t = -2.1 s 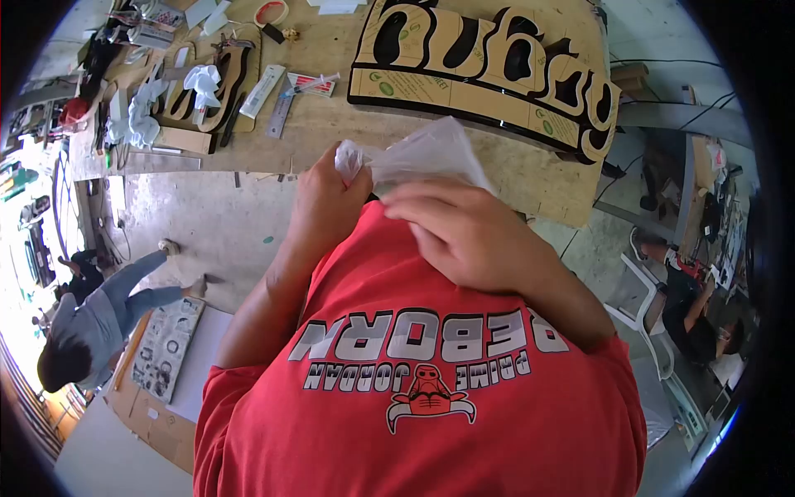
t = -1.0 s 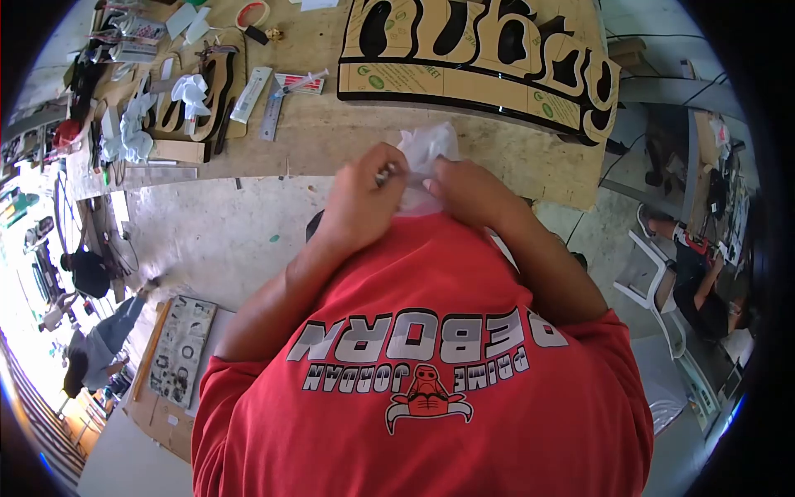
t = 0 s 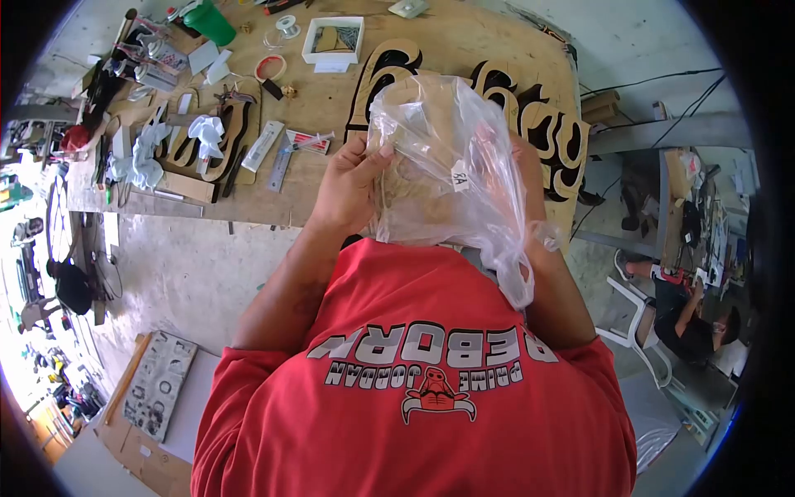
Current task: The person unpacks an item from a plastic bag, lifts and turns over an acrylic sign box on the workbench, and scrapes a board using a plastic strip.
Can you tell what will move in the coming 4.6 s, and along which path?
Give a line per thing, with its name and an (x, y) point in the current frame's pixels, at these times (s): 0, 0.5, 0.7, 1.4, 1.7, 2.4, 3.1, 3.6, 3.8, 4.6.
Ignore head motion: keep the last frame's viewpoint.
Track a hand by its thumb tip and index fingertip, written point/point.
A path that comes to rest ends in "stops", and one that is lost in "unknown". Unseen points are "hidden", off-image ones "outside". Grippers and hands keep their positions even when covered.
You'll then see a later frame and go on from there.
translucent plastic bag with tan cutout pieces: (445, 168) (449, 142) (451, 135) (407, 140) (406, 148) (408, 143) (403, 153) (403, 156) (398, 153) (394, 151)
left hand: (387, 147)/(397, 134) (381, 120)/(410, 119) (384, 113)/(416, 114) (400, 124)/(427, 125) (412, 135)/(435, 134) (426, 158)/(436, 143) (410, 137)/(427, 126) (411, 149)/(421, 132) (400, 144)/(414, 130) (393, 139)/(414, 129)
right hand: (480, 142)/(471, 141) (490, 133)/(470, 112) (492, 131)/(474, 105) (444, 203)/(445, 196) (454, 199)/(455, 189) (432, 140)/(434, 133) (471, 132)/(462, 125) (457, 136)/(465, 133) (447, 137)/(456, 114) (437, 146)/(441, 141)

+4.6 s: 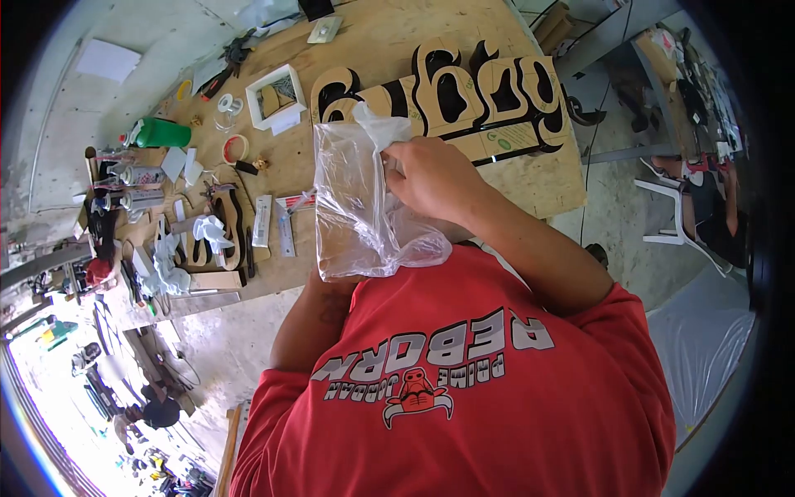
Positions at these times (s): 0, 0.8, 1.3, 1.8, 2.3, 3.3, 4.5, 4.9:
translucent plastic bag with tan cutout pieces: (360, 199) (340, 208) (315, 220) (333, 211) (395, 214) (466, 285) (449, 303) (451, 297)
left hand: (352, 192)/(370, 167) (348, 210)/(349, 173) (285, 237)/(296, 205) (284, 224)/(309, 196) (345, 235)/(337, 206) (424, 283)/(411, 264) (435, 276)/(435, 278) (440, 301)/(440, 296)
right hand: (397, 174)/(400, 165) (417, 145)/(407, 149) (410, 132)/(392, 155) (409, 210)/(430, 200) (456, 164)/(445, 176) (511, 332)/(521, 330) (454, 331)/(454, 330) (438, 320)/(438, 321)

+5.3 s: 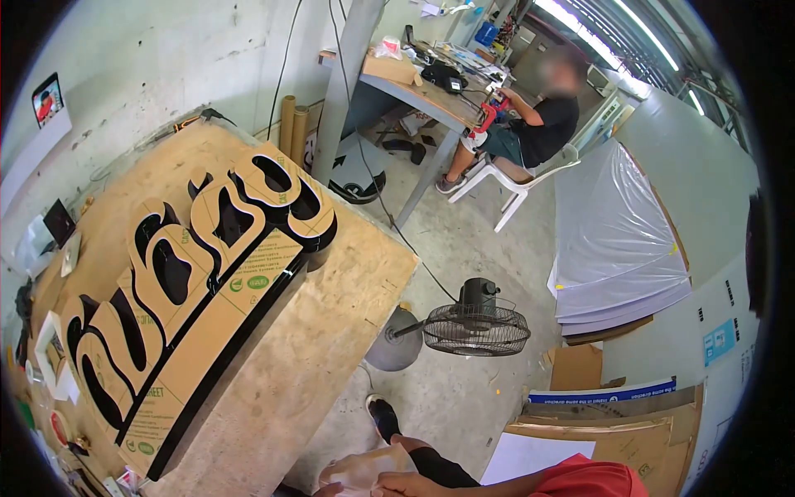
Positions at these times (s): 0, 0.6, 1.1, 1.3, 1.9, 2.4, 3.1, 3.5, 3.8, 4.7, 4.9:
translucent plastic bag with tan cutout pieces: (366, 470) (377, 438) (346, 455) (337, 450) outside outside outside outside outside outside outside
left hand: outside/(323, 487) (334, 429)/(311, 416) (344, 424)/(327, 408) (344, 422)/(329, 406) outside outside outside outside outside outside outside
right hand: (377, 492)/(381, 493) (385, 457)/(391, 461) (364, 456)/(373, 457) (373, 459)/(381, 462) outside outside outside outside outside outside outside

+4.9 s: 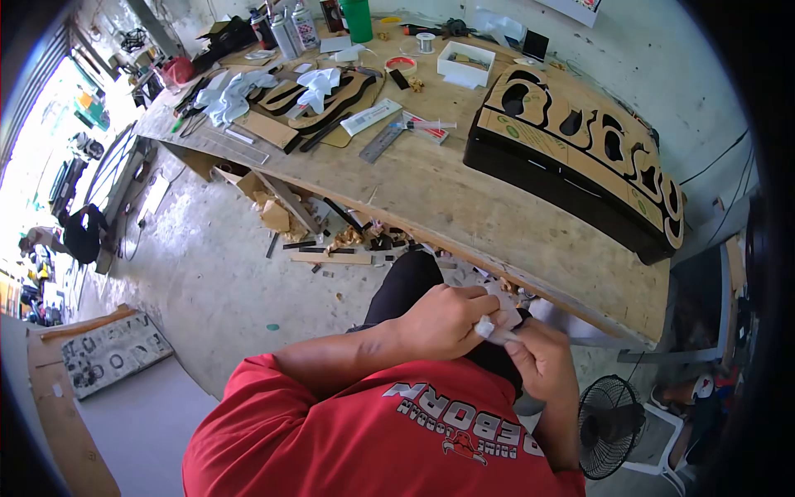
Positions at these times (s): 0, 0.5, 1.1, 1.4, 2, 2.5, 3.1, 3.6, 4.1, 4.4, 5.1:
translucent plastic bag with tan cutout pieces: (497, 317) (494, 340) (465, 330) (465, 317) (446, 334) (442, 335) (455, 324) (461, 309) (443, 317) (459, 315) (396, 29)
left hand: (486, 325)/(501, 304) (484, 342)/(518, 307) (463, 317)/(475, 307) (470, 305)/(472, 307) (440, 328)/(442, 330) (442, 337)/(448, 337) (446, 316)/(442, 318) (450, 314)/(454, 316) (397, 315)/(416, 296) (415, 345)/(435, 316) (371, 23)/(376, 28)
right hand: (510, 341)/(514, 341) (499, 309)/(493, 313) (489, 320)/(499, 310) (459, 335)/(475, 326) (472, 367)/(480, 366) (473, 353)/(477, 351) (468, 342)/(475, 329) (461, 342)/(468, 332) (466, 368)/(470, 367) (432, 349)/(434, 342) (567, 283)/(561, 276)

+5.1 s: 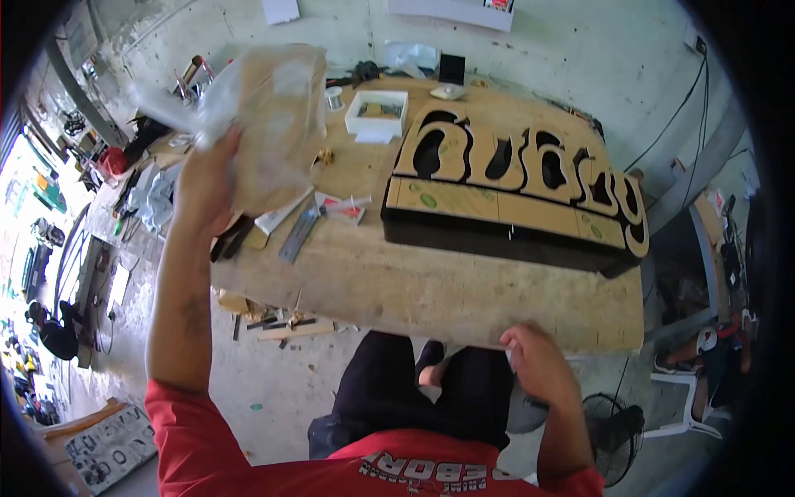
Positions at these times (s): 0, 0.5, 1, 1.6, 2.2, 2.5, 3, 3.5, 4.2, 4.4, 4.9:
translucent plastic bag with tan cutout pieces: (267, 124) (386, 58) (390, 72) stops
black and tan acrylic letter sign box: (515, 186) (515, 186) (515, 186) (525, 194) (514, 188) (513, 190) (532, 162) (526, 154) (523, 140) stops
left hand: (238, 128)/(250, 125) (360, 51)/(369, 43) (390, 69)/(386, 50) (403, 194)/(401, 183) (418, 159)/(421, 168) (425, 166)/(424, 167) (418, 178)/(403, 127) (398, 173)/(392, 135) (398, 162)/(379, 124) (398, 158)/(376, 124) (387, 147)/(376, 134)
right hand: (519, 346)/(511, 341) (504, 317)/(498, 324) (535, 324)/(528, 322) (661, 251)/(644, 263) (642, 211)/(632, 229) (642, 217)/(633, 228) (655, 235)/(652, 224) (637, 231)/(637, 231) (635, 224)/(632, 226) (638, 222)/(632, 224) (660, 224)/(651, 237)

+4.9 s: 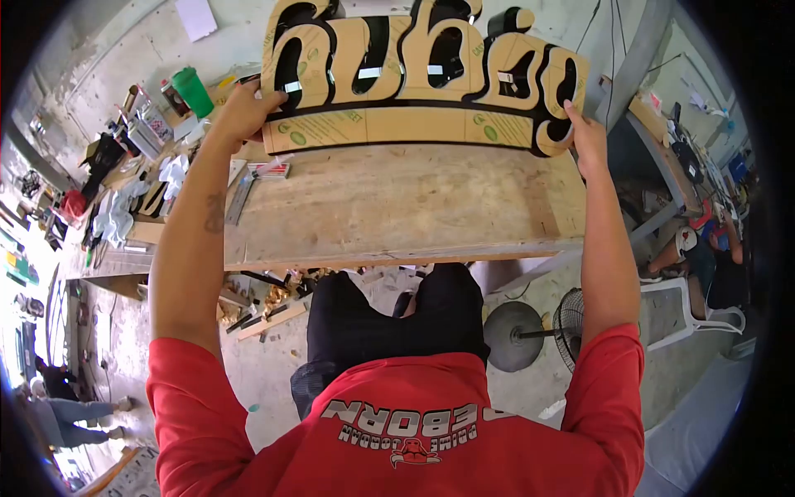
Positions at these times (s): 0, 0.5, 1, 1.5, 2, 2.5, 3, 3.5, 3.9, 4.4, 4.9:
black and tan acrylic letter sign box: (422, 77) (419, 135) (403, 186) (393, 200) (402, 209) (385, 197) (382, 195) (388, 179) (403, 180) (410, 184) (393, 182)
left hand: (284, 96)/(278, 92) (249, 161)/(240, 169) (231, 245)/(224, 238) (217, 257)/(218, 247) (202, 251)/(204, 250) (185, 251)/(188, 249) (202, 243)/(202, 247) (218, 237)/(214, 233) (235, 243)/(224, 237) (220, 196)/(239, 204) (137, 178)/(181, 160)
right hand: (566, 102)/(566, 121) (595, 154)/(598, 186) (609, 194)/(597, 197) (597, 202)/(588, 208) (572, 202)/(568, 217) (552, 211)/(553, 208) (571, 201)/(564, 210) (598, 196)/(585, 197) (612, 193)/(595, 186) (636, 191)/(608, 178) (662, 186)/(631, 161)

